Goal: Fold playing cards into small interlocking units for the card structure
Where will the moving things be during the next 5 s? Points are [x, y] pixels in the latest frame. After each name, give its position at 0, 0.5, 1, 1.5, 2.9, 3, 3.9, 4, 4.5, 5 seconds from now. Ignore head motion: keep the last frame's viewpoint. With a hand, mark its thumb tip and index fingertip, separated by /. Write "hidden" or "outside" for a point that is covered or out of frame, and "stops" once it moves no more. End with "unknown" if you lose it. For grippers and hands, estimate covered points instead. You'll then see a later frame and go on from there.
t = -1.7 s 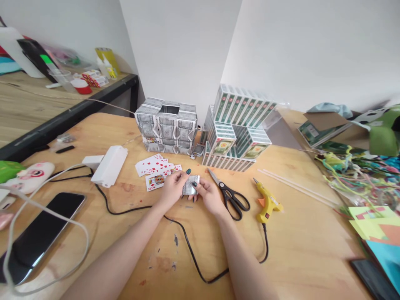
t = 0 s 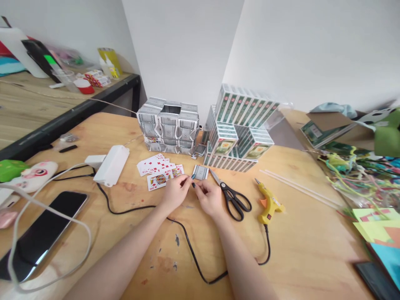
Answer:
red face playing card: [158, 180] [158, 180] [158, 180] [158, 180] [156, 180] [157, 180] [177, 181] [180, 181] [193, 182] [190, 172]
left hand: [192, 179]/[188, 188] [186, 169]/[183, 179] [192, 173]/[189, 182] [194, 175]/[190, 185] [184, 175]/[181, 167] [183, 176]/[181, 168] [183, 184]/[196, 173] [192, 191]/[205, 182] [191, 199]/[199, 176] [185, 180]/[184, 163]
right hand: [196, 186]/[196, 191] [195, 185]/[194, 192] [192, 186]/[186, 189] [193, 186]/[191, 188] [197, 179]/[195, 180] [197, 179]/[195, 180] [202, 176]/[195, 178] [204, 175]/[195, 178] [196, 183]/[190, 181] [195, 182]/[193, 180]

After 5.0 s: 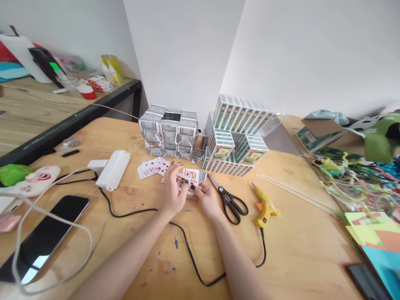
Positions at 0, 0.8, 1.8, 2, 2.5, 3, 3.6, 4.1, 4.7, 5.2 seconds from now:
red diamond face playing card: [188, 189] [203, 178] [203, 178] [204, 178] [204, 178] [204, 178] [204, 178] [205, 178] [205, 178] [189, 180]
left hand: [184, 184]/[183, 168] [188, 181]/[184, 168] [189, 179]/[188, 182] [188, 178]/[188, 181] [188, 177]/[188, 181] [189, 178]/[188, 182] [189, 178]/[187, 184] [189, 178]/[189, 180] stops
right hand: [194, 186]/[191, 184] [199, 182]/[196, 182] [201, 180]/[196, 180] [201, 180]/[196, 182] [200, 180]/[196, 184] [200, 180]/[198, 184] [200, 180]/[197, 184] [199, 182]/[196, 182] stops

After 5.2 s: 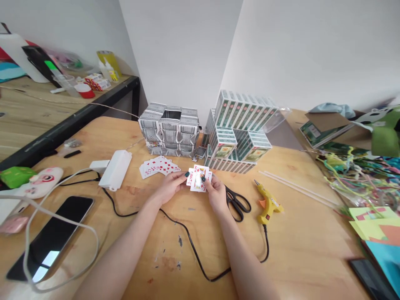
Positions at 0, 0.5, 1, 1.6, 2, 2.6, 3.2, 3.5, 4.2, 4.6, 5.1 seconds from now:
red diamond face playing card: [192, 178] [193, 179] [209, 178] [209, 178] [209, 178] [208, 179] [207, 180] [203, 183] [207, 180] [210, 177] [209, 178]
left hand: [189, 177]/[192, 176] [191, 178]/[195, 176] [194, 179]/[197, 175] [194, 179]/[196, 176] [194, 179]/[196, 177] [195, 181]/[195, 178] [194, 179]/[190, 183] [190, 176]/[187, 184] [192, 176]/[188, 185] [196, 181]/[194, 182] [195, 180]/[189, 186]

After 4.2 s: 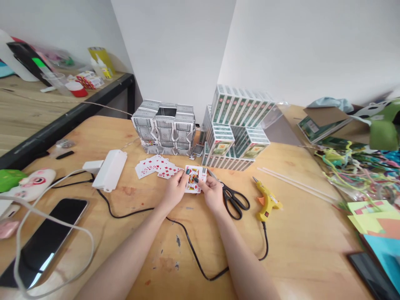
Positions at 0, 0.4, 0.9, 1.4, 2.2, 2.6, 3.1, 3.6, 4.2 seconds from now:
red face playing card: [193, 179] [196, 176] [195, 177] [199, 173] [194, 187] [193, 190] [194, 193] [194, 191] [193, 186]
red diamond face playing card: [202, 179] [205, 176] [205, 176] [207, 175] [187, 201] stops
right hand: [198, 180]/[197, 182] [200, 178]/[199, 177] [200, 178]/[199, 178] [204, 176]/[202, 176] [198, 181]/[198, 179] [195, 186]/[195, 184] [194, 186]/[194, 185] [197, 186]/[194, 183] [198, 180]/[197, 180]

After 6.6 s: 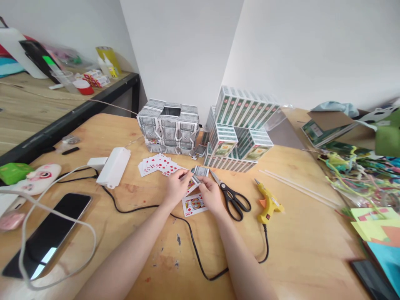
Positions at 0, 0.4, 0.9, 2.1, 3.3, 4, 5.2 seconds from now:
red face playing card: [194, 183] [193, 182] [197, 181] [201, 192] [189, 166] [196, 176] [205, 179]
red diamond face playing card: [194, 205] [194, 205] [194, 205] [194, 205] [203, 199] [205, 184] [196, 180]
left hand: [190, 172]/[189, 177] [192, 173]/[192, 176] [195, 181]/[197, 179] [197, 182]/[201, 180] [186, 170]/[184, 171] [195, 179]/[198, 179] [193, 179]/[195, 168]
right hand: [201, 186]/[193, 181] [200, 179]/[199, 180] [205, 182]/[198, 178] [209, 176]/[205, 184] [201, 203]/[203, 195] [210, 176]/[208, 175] [205, 176]/[203, 177]

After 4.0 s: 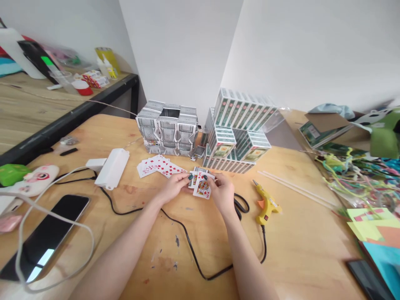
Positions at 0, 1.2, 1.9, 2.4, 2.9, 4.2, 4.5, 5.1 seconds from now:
red face playing card: [194, 178] [204, 180] [205, 175] [206, 176] [204, 178] [207, 180] [205, 177] hidden
red diamond face playing card: [203, 185] [195, 182] [196, 180] [195, 182] [194, 180] [197, 182] [195, 179] [198, 178]
left hand: [194, 180]/[197, 180] [192, 180]/[194, 169] [192, 178]/[193, 169] [192, 180]/[191, 179] [191, 178]/[191, 175] [192, 180]/[191, 183] stops
right hand: [208, 177]/[207, 176] [203, 178]/[202, 178] [206, 176]/[203, 183] [204, 178]/[202, 185] [204, 180]/[201, 183] [203, 179]/[203, 186] [204, 179]/[200, 182] [206, 180]/[200, 181]

